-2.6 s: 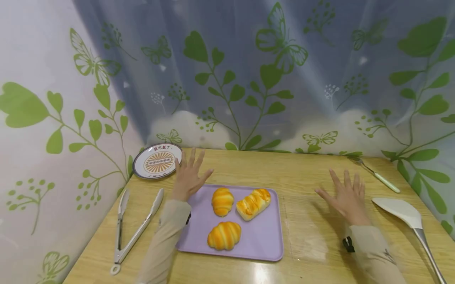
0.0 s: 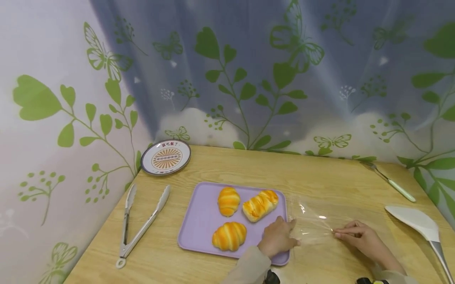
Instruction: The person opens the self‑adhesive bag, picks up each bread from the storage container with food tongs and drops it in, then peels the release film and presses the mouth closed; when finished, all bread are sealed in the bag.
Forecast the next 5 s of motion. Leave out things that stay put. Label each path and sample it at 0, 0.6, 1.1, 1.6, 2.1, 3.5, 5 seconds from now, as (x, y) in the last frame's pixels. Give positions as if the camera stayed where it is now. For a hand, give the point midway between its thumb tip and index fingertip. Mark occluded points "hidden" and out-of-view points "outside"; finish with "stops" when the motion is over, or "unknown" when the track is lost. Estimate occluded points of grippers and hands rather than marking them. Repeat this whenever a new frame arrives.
metal tongs with white tips: (139, 222) (139, 222) (139, 222) (139, 222) (139, 222) (154, 216) (193, 212)
left hand: (295, 226) (295, 223) (287, 210) (208, 188) (151, 203) (159, 212) (195, 210)
right hand: (329, 228) (341, 220) (347, 217) (345, 218) (348, 213) stops

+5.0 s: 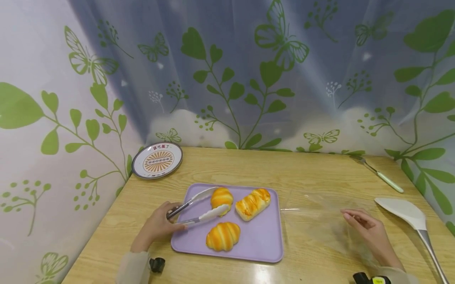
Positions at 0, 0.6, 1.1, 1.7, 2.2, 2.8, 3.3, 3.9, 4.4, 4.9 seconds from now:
metal tongs with white tips: (186, 214) (204, 208) (249, 212) (269, 216) (286, 217) (288, 220) (294, 220) (303, 220) (311, 222) (302, 220)
small croissant: (222, 200) (243, 193) (288, 206) (306, 214) (322, 217) (324, 219) (330, 219) (336, 218) (346, 220) (349, 225)
clear self-adhesive plastic bag: (326, 223) (326, 223) (326, 223) (326, 224) (326, 224) (326, 224) (326, 224) (330, 224) stops
left hand: (188, 212) (203, 207) (245, 209) (263, 213) (279, 214) (281, 217) (282, 218) (292, 217) (299, 219) (292, 216)
right hand: (337, 209) (336, 209) (330, 209) (328, 209) stops

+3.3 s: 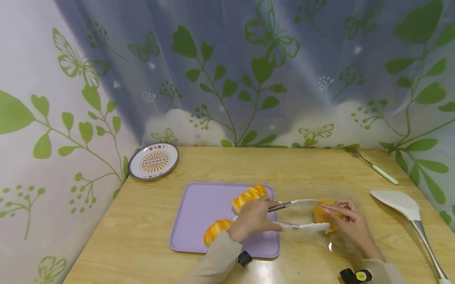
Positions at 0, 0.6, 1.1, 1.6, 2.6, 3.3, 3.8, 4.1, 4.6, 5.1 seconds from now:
metal tongs with white tips: (289, 215) (297, 215) (305, 217) (296, 215) (216, 213) (198, 211) (205, 209) (210, 207) (241, 210) (263, 205)
small croissant: (324, 213) (332, 213) (341, 215) stops
oblong bread roll with orange topping: (250, 197) (250, 197) (250, 197) (250, 197) (250, 197) (248, 196) (248, 195) (257, 191) (293, 204) (311, 202)
left hand: (278, 214) (288, 213) (295, 214) (288, 212) (218, 212) (200, 209) (205, 209) (208, 207) (236, 208) (258, 204)
right hand: (319, 206) (318, 205) (317, 205) (320, 205) (327, 202) stops

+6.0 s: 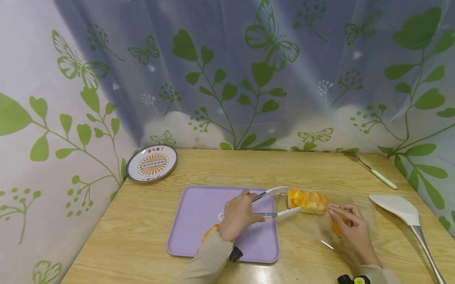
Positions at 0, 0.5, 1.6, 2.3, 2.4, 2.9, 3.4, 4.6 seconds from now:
metal tongs with white tips: (264, 205) (263, 215) (195, 236) (178, 246) (181, 242) (218, 223) (246, 214) (260, 217)
large croissant: (212, 234) (212, 234) (212, 234) (217, 233) (221, 230) (259, 214) (291, 211) (305, 221)
left hand: (260, 207) (257, 215) (196, 234) (178, 244) (181, 241) (216, 221) (243, 212) (252, 213)

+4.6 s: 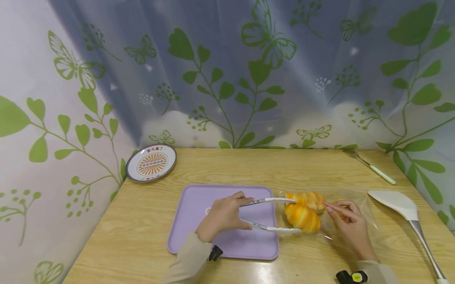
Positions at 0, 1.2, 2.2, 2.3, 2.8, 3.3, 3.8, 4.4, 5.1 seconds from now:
metal tongs with white tips: (259, 215) (263, 211) (267, 212) (268, 213) (268, 219) (258, 210) (230, 202) (164, 199) (121, 224)
large croissant: (303, 218) (311, 220) (312, 224) (313, 224) (316, 227) (311, 227) stops
left hand: (252, 211) (258, 208) (260, 208) (261, 208) (261, 215) (254, 207) (227, 202) (167, 196) (128, 223)

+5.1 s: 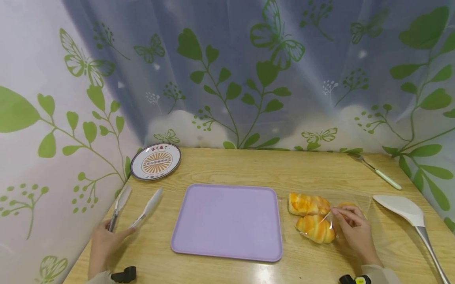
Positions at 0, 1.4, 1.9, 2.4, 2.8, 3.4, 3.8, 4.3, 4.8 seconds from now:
small croissant: (348, 210) (348, 210) (348, 210) (348, 210) (343, 226) (313, 213) (321, 196) (330, 213) (322, 201)
oblong bread roll with orange topping: (309, 204) (309, 204) (309, 204) (309, 204) (309, 205) (312, 183) (332, 175) (337, 189) (331, 183)
large croissant: (316, 228) (316, 228) (316, 228) (316, 228) (314, 230) (292, 193) (303, 177) (307, 200) (302, 190)
clear self-adhesive plastic bag: (328, 221) (324, 222) (324, 222) (324, 222) (324, 222) (309, 202) (321, 184) (327, 195) (323, 187)
left hand: (132, 221) (224, 207) (293, 233) (298, 236) (297, 234) (276, 183) (286, 160) (291, 166) (286, 165)
right hand: (327, 208) (306, 184) (294, 183) (294, 188) (297, 184) (326, 165) (359, 163) (361, 172) (357, 173)

